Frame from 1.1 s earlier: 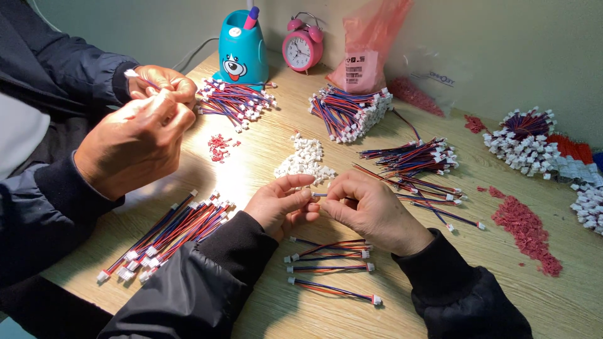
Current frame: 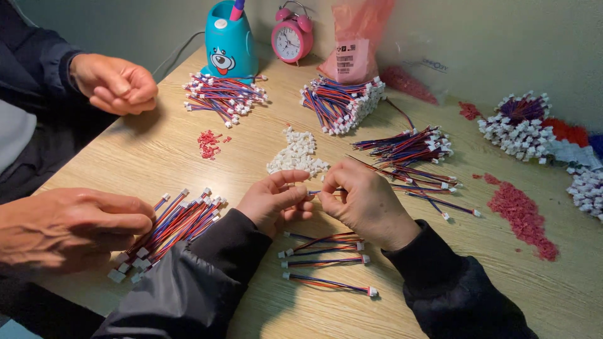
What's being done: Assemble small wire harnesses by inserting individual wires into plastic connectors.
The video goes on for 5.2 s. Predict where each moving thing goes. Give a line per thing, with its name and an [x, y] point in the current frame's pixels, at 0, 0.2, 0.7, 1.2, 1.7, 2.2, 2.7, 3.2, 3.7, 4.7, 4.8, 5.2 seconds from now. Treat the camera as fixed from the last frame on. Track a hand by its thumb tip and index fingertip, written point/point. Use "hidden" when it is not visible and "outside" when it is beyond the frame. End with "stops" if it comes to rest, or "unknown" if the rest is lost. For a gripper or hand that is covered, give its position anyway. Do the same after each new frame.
red, blue and black wire harness: [315, 194] [314, 192] [311, 195] [331, 234] stops
red, blue and black wire harness: hidden hidden hidden hidden [426, 177] [373, 201] [359, 193] [332, 194] [345, 195] [348, 188] [346, 189] [330, 201]
left hand: [306, 190]/[306, 176] [305, 188]/[305, 175] [304, 190]/[304, 176] [296, 226]/[303, 220] [343, 193]/[347, 185] [376, 208]/[370, 195] [322, 193]/[324, 196] [318, 192]/[322, 199] [327, 190]/[321, 171] [317, 199]/[318, 198] [315, 199]/[315, 198] [325, 205]/[325, 203]
right hand: [321, 192]/[326, 198] [318, 193]/[325, 198] [314, 194]/[322, 198] [464, 194]/[454, 188] [461, 187]/[458, 187] [390, 200]/[385, 207] [399, 187]/[389, 189] [338, 190]/[333, 189] [363, 183]/[357, 177] [376, 174]/[372, 167] [374, 176]/[369, 170] [333, 200]/[336, 206]

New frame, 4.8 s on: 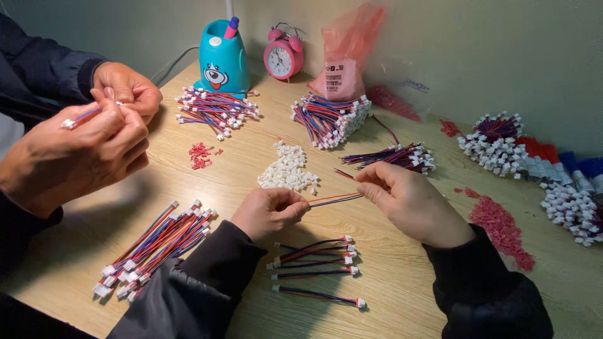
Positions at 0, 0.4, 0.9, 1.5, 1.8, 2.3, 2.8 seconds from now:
red, blue and black wire harness: [334, 199] [319, 210] [319, 202] [318, 201] [328, 199] [339, 194] [323, 211]
left hand: [304, 208]/[305, 207] [314, 214]/[314, 212] [313, 206]/[310, 201] [309, 197]/[307, 196] [301, 191]/[300, 188] [314, 193]/[308, 194] [304, 206]/[298, 202]
right hand: [360, 186]/[356, 180] [322, 208]/[325, 215] [330, 202]/[330, 208] [323, 199]/[319, 203] [333, 197]/[332, 200] [346, 194]/[344, 198] [326, 210]/[331, 218]

